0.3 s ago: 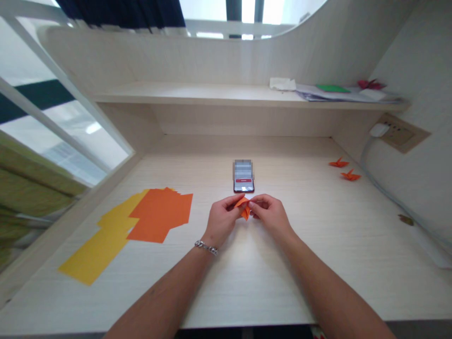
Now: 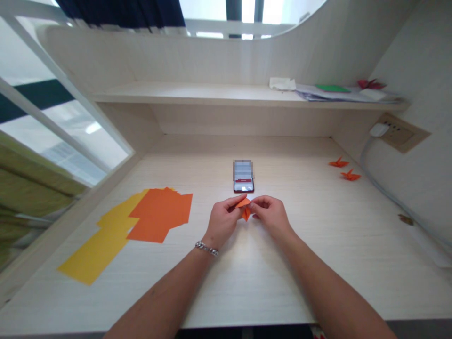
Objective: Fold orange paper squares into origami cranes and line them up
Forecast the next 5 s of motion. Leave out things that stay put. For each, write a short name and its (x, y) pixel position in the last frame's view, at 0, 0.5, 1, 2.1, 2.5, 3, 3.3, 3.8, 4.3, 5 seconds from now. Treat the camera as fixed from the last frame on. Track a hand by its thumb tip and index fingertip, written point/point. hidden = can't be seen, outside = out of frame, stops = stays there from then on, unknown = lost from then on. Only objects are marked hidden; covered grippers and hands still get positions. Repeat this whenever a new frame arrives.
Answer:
left hand: (247, 207)/(247, 195) (247, 209)/(248, 195) (249, 210)/(245, 195) (250, 210)/(246, 195) (250, 211)/(247, 195) (251, 210)/(248, 195) (251, 209)/(247, 195) (252, 212)/(248, 195) (254, 215)/(249, 195) (253, 220)/(251, 196)

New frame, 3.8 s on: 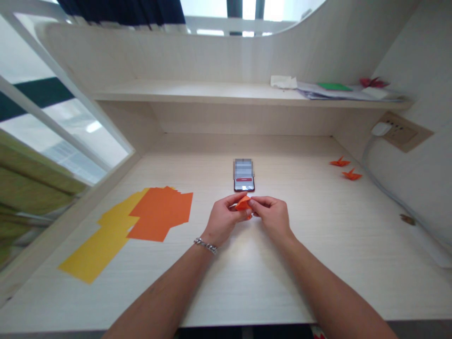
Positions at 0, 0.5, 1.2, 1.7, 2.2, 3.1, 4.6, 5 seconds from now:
left hand: (253, 212)/(249, 195) (254, 215)/(250, 194) (253, 220)/(251, 195) (255, 215)/(250, 195) (255, 221)/(251, 194) (254, 215)/(250, 196) (246, 202)/(250, 202) (249, 205)/(253, 203)

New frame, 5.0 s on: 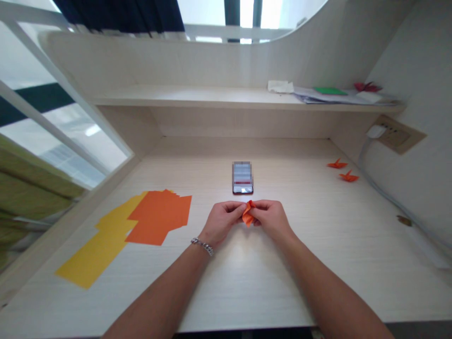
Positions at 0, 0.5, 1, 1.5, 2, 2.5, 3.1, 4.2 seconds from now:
partly folded orange paper crane: (248, 213) (249, 215) (248, 213) (247, 217) (248, 221) (246, 225) (244, 226) (247, 212)
left hand: (247, 207)/(251, 206) (248, 210)/(250, 207) (249, 208)/(250, 210) (249, 212)/(249, 214) (246, 209)/(246, 206) (246, 211)/(247, 212) (245, 209)/(244, 213) (248, 209)/(246, 204)
right hand: (247, 209)/(245, 207) (246, 211)/(243, 207) (248, 209)/(242, 212) (245, 211)/(242, 215) (245, 213)/(243, 217) (242, 217)/(240, 224) (242, 218)/(239, 225) (249, 208)/(247, 201)

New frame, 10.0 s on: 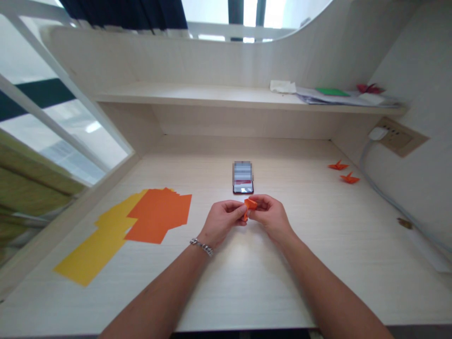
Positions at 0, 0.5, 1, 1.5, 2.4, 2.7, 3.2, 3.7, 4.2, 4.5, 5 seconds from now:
right hand: (247, 213)/(250, 201) (246, 213)/(250, 200) (246, 214)/(250, 199) (246, 213)/(249, 198) (248, 209)/(248, 197) (251, 202)/(251, 198) (249, 208)/(253, 198) (251, 205)/(256, 196) (250, 205)/(255, 197) (249, 205)/(250, 202) (248, 210)/(247, 205)

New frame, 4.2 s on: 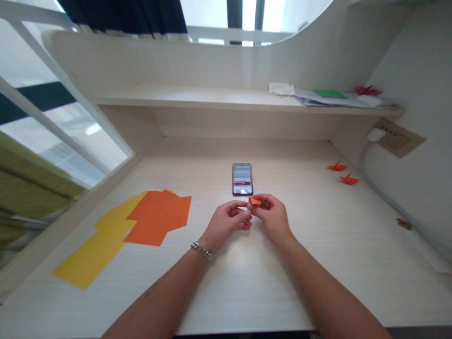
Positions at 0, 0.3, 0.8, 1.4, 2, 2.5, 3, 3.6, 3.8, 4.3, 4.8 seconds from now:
partly folded orange paper crane: (254, 202) (250, 208) (245, 214) (246, 215) (246, 211) (247, 204) (249, 210) (247, 218) (246, 219) (243, 215) (246, 212)
left hand: (252, 215)/(251, 207) (250, 213)/(249, 206) (245, 210)/(244, 206) (245, 211)/(246, 208) (248, 211)/(243, 203) (251, 214)/(247, 206) (246, 212)/(245, 213) (245, 209)/(244, 211) (244, 209)/(242, 213) (244, 208)/(242, 209) (246, 209)/(246, 210)
right hand: (249, 206)/(254, 199) (249, 206)/(249, 203) (248, 212)/(246, 206) (249, 210)/(246, 207) (248, 210)/(249, 206) (250, 205)/(252, 204) (249, 208)/(251, 206) (245, 211)/(244, 215) (244, 211)/(244, 215) (244, 210)/(246, 215) (246, 207)/(247, 212)

